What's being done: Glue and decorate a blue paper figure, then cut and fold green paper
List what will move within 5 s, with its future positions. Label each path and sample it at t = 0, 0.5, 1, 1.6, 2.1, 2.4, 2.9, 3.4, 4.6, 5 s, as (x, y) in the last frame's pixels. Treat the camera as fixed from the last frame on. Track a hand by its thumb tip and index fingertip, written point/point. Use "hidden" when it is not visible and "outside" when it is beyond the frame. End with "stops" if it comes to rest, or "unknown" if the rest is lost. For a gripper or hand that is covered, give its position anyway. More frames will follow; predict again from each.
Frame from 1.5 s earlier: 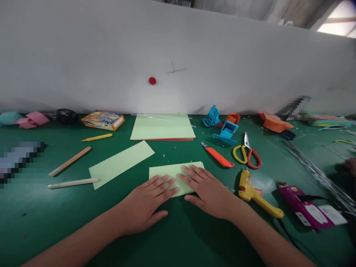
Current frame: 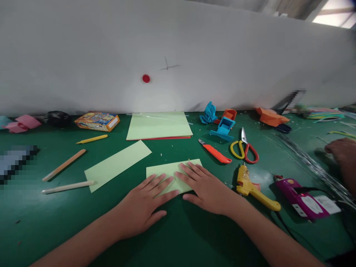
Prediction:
left hand: (165, 211)/(179, 192) (166, 213)/(179, 193) (166, 215)/(179, 192) (167, 215)/(179, 193) (167, 218)/(180, 193) (167, 218)/(179, 192) (167, 217)/(179, 191) (169, 224)/(176, 189) (150, 221)/(162, 196) (135, 214)/(146, 198)
right hand: (182, 197)/(176, 174) (182, 197)/(176, 174) (182, 197)/(176, 174) (183, 197)/(177, 174) (183, 197)/(176, 174) (183, 197)/(176, 173) (184, 196)/(177, 174) (171, 246)/(166, 197) (208, 198)/(199, 184) (203, 192)/(201, 188)

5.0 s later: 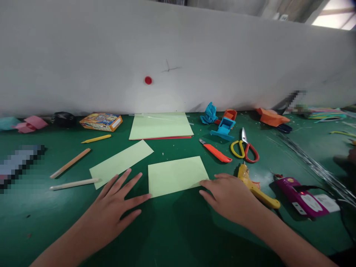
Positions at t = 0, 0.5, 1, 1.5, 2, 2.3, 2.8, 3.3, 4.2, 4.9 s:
light green square paper: (177, 176) (173, 178) (174, 175) (172, 188) (171, 179) (172, 178) (172, 179) (172, 174) stops
left hand: (137, 210)/(148, 196) (155, 197)/(159, 167) (148, 187)/(143, 168) (141, 198)/(152, 194) (150, 201)/(169, 191) (163, 217)/(175, 195) (163, 215)/(173, 189) (158, 202)/(164, 203) (159, 196)/(161, 201) (164, 222)/(180, 206)
right hand: (203, 190)/(202, 186) (198, 176)/(194, 156) (201, 178)/(201, 178) (191, 228)/(172, 196) (199, 212)/(173, 181) (192, 210)/(176, 177) (192, 209)/(177, 193) (184, 193)/(189, 196) (184, 193)/(194, 200) (185, 186)/(177, 179)

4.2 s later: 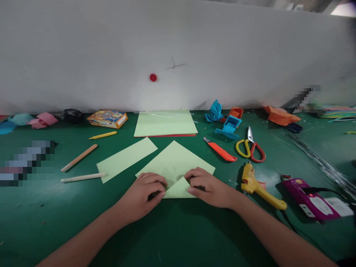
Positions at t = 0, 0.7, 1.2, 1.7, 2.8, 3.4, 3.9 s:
left hand: (163, 191)/(165, 197) (168, 216)/(183, 202) (167, 216)/(182, 200) (166, 215)/(181, 198) (146, 200)/(163, 198) (159, 202)/(166, 199) (157, 199)/(170, 196)
right hand: (188, 190)/(197, 197) (188, 183)/(181, 176) (186, 185)/(178, 176) stops

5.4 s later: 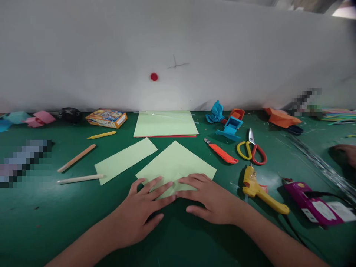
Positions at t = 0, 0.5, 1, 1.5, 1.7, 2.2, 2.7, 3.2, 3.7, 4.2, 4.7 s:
light green square paper: (176, 171) (176, 172) (175, 172) (176, 172) (176, 172) (177, 173) (176, 171) (178, 172) (182, 177) (185, 178) (181, 176)
left hand: (159, 210)/(177, 197) (159, 218)/(173, 193) (159, 219)/(174, 194) (160, 218)/(174, 194) (159, 219)/(173, 193) (157, 210)/(170, 195) (150, 188)/(157, 190) (160, 208)/(173, 193) (159, 204)/(170, 194) (160, 207)/(179, 202) (162, 212)/(174, 202)
right hand: (187, 212)/(176, 196) (190, 217)/(177, 194) (193, 221)/(177, 198) (200, 200)/(190, 200) (207, 198)/(199, 200) (212, 183)/(202, 170) (208, 187)/(201, 182) (207, 181)/(209, 188) (209, 204)/(195, 186) (212, 218)/(192, 187) (203, 221)/(185, 190)

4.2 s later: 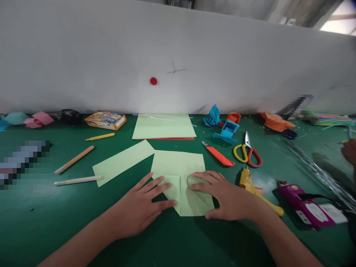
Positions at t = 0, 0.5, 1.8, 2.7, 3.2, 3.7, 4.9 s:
light green square paper: (182, 180) (178, 178) (174, 173) stops
left hand: (157, 209)/(176, 205) (159, 215)/(171, 204) (157, 211)/(167, 203) (158, 212)/(167, 206) (160, 214)/(167, 204) (160, 214)/(170, 195) (157, 235)/(176, 203)
right hand: (208, 220)/(189, 189) (200, 223)/(182, 192) (189, 202)/(181, 198) (184, 193)/(177, 183) (182, 189)/(176, 187) (181, 194)/(174, 180) (181, 193)/(174, 179)

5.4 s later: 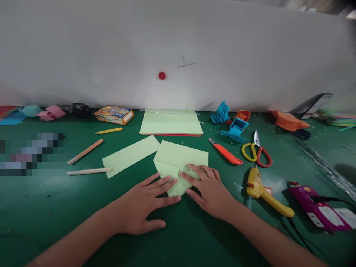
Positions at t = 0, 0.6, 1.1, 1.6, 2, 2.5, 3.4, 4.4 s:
light green square paper: (180, 166) (180, 166) (180, 166) (181, 166) (181, 166) (181, 172) (187, 171) (187, 173)
left hand: (165, 226)/(182, 199) (165, 227)/(182, 198) (165, 226)/(182, 198) (165, 225)/(182, 197) (165, 225)/(182, 197) (162, 215)/(178, 196) (155, 182)/(163, 180) (159, 190)/(170, 182)
right hand: (188, 189)/(180, 172) (186, 211)/(174, 190) (187, 210)/(174, 190) (205, 190)/(195, 183) (214, 180)/(207, 178) (214, 182)/(205, 164) (217, 185)/(205, 166) (213, 193)/(202, 176)

